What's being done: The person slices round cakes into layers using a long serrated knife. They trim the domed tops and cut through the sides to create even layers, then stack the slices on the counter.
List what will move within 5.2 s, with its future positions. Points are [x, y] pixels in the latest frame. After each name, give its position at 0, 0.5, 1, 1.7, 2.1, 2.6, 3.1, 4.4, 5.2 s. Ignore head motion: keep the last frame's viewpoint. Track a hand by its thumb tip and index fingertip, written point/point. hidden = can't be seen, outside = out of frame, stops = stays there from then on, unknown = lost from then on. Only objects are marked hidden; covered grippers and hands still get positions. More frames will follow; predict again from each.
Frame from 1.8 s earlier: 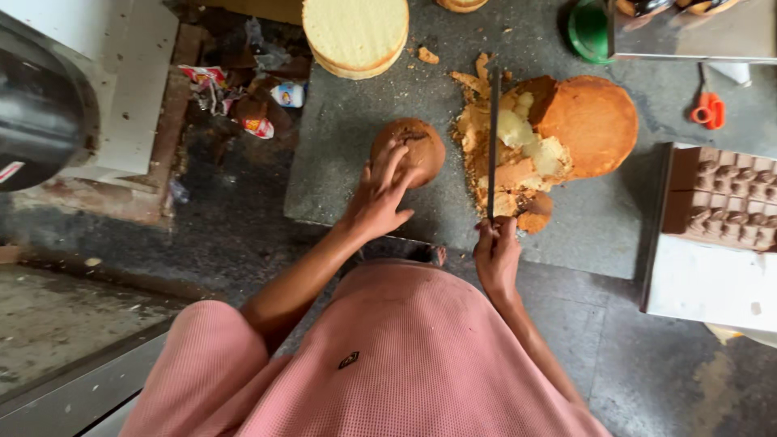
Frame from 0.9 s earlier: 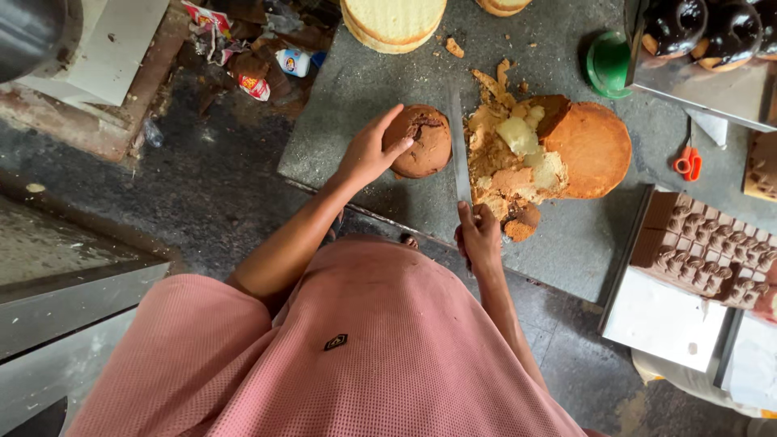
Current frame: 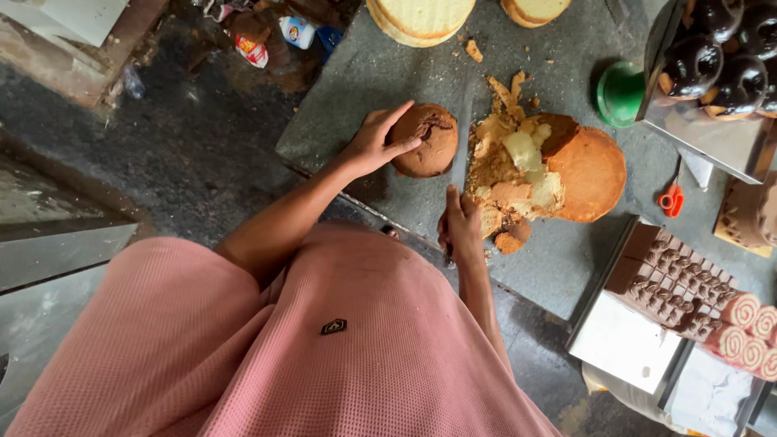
long serrated knife: [460, 158] [457, 154] [454, 160] [442, 183] [435, 165] [434, 170] [424, 156] [454, 160] [457, 165]
left hand: [417, 145]/[409, 104] [417, 145]/[409, 103] [423, 145]/[413, 103] [421, 142]/[411, 100] [422, 145]/[414, 101] [426, 146]/[413, 102] [420, 136]/[410, 98] [411, 128]/[399, 94] [445, 128]/[444, 86]
right hand: [453, 192]/[447, 218] [452, 188]/[447, 217] [451, 192]/[450, 220] [437, 209]/[436, 236] [432, 195]/[433, 222] [432, 213]/[435, 241] [423, 191]/[426, 218] [449, 199]/[450, 229] [450, 205]/[448, 234]

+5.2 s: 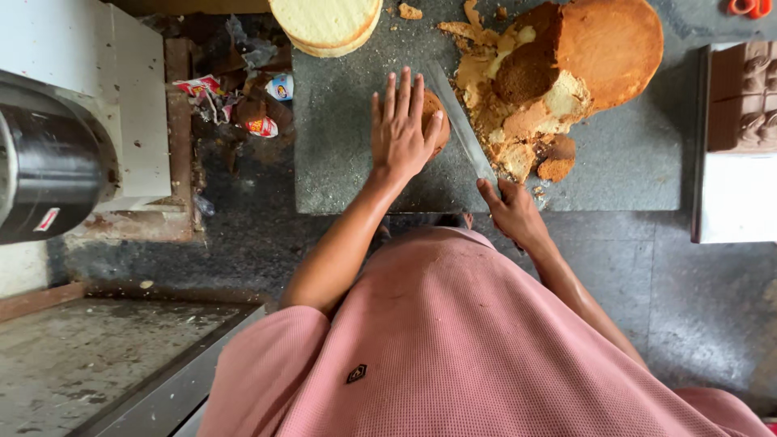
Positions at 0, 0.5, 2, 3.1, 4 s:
long serrated knife: [469, 140] [461, 131] [461, 150] [471, 155] [465, 167]
left hand: [437, 113]/[415, 75] [435, 110]/[415, 72] [434, 107]/[411, 72] [396, 115]/[381, 100] [398, 118]/[385, 102]
right hand: [481, 183]/[498, 209] [474, 175]/[490, 203] [466, 181]/[482, 208] [476, 187]/[496, 213] [469, 193]/[492, 218]

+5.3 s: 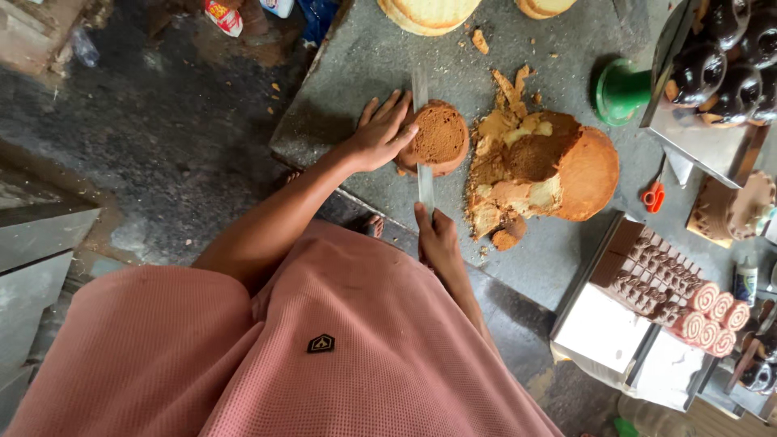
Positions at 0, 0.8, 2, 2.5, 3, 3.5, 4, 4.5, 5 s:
long serrated knife: [424, 164] [415, 157] [489, 176] [521, 156] [520, 170] [506, 162] [497, 169] [487, 182] [483, 169]
small round brown cake: [432, 137] [433, 133] [417, 114] [418, 109] [427, 110] [412, 111] [416, 131] [450, 118] [450, 113]
thin brown cake slice: hidden hidden [493, 142] [508, 139] [484, 140] stops
left hand: [414, 129]/[405, 94] [413, 124]/[406, 92] [443, 152]/[448, 105] [442, 137]/[439, 110] [450, 106]/[453, 81] [440, 129]/[456, 92] [435, 129]/[426, 92] [448, 137]/[472, 75] [453, 136]/[465, 93]
right hand: [418, 199]/[422, 229] [412, 195]/[415, 222] [475, 207]/[463, 230] [499, 220]/[496, 232] [491, 229]/[484, 241] [482, 220]/[477, 234] [478, 234]/[473, 241] [476, 224]/[486, 209] [470, 231]/[480, 210]

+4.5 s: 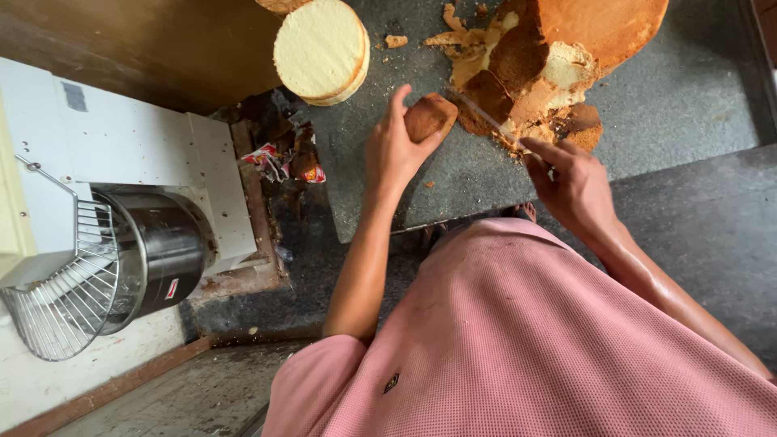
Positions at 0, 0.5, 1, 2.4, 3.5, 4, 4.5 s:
long serrated knife: [498, 127] [485, 122] [491, 137] [486, 135] [479, 110] [478, 117] [495, 134]
small round brown cake: [427, 121] [435, 112] [455, 167] [440, 139] [437, 136] stops
left hand: [442, 132]/[406, 86] [455, 119]/[429, 88] [480, 206]/[449, 152] [468, 137]/[443, 102] [461, 125]/[428, 97] stops
right hand: [527, 164]/[524, 143] [531, 173]/[523, 149] [534, 178]/[540, 195] [510, 170]/[527, 197] [503, 143]/[527, 169] [506, 150]/[528, 176] [509, 156]/[540, 178]

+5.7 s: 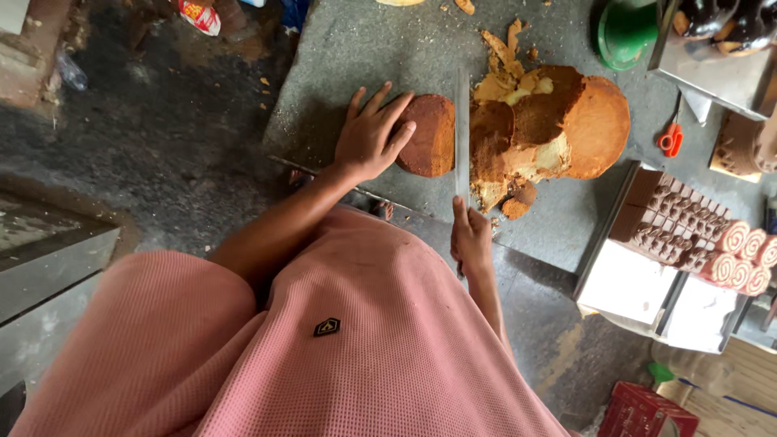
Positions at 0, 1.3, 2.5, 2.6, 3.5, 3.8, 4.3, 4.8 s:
long serrated knife: [463, 164] [441, 159] [421, 148] [421, 152] [479, 152] [458, 167] [450, 151] [432, 156]
small round brown cake: [420, 135] [433, 139] [436, 135] [435, 138] [434, 137] [423, 132] [425, 130] [431, 125]
left hand: [412, 127]/[409, 92] [414, 128]/[411, 95] [416, 129]/[406, 100] [416, 130]/[403, 101] [415, 126]/[401, 82] [410, 123]/[404, 84] [405, 118]/[403, 83] [404, 160]/[391, 98]
right hand: [459, 202]/[458, 233] [438, 199]/[439, 233] [422, 192]/[424, 225] [421, 194]/[425, 228] [462, 210]/[457, 237] [454, 208]/[453, 240] [449, 188]/[450, 223] [437, 201]/[446, 233]

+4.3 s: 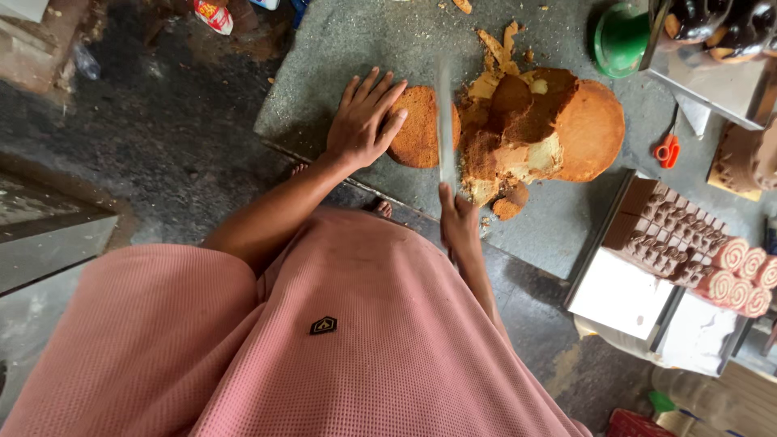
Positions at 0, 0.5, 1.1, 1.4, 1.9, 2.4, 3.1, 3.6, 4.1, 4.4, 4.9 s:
long serrated knife: [446, 148] [428, 152] [417, 156] [407, 146] [409, 169] [451, 143] [455, 184] [446, 179] [437, 168] [435, 176] [432, 169]
small round brown cake: [421, 126] [428, 121] [430, 122] [426, 116] [420, 114] [441, 133] [434, 143] [432, 140] [423, 135] stops
left hand: [402, 113]/[401, 78] [400, 155]/[389, 92] [404, 151]/[392, 97] [400, 142]/[387, 97] [391, 137]/[384, 79] [447, 129]/[449, 75] [417, 185]/[447, 93] [413, 180]/[450, 87] [413, 174]/[435, 76] stops
right hand: [444, 185]/[444, 220] [432, 198]/[439, 230] [425, 205]/[432, 236] [420, 194]/[432, 219] [422, 225]/[422, 249] [430, 210]/[437, 199] [436, 242]/[451, 211] [425, 236]/[441, 201] [424, 210]/[432, 182] [423, 221]/[428, 196] [417, 222]/[423, 194]

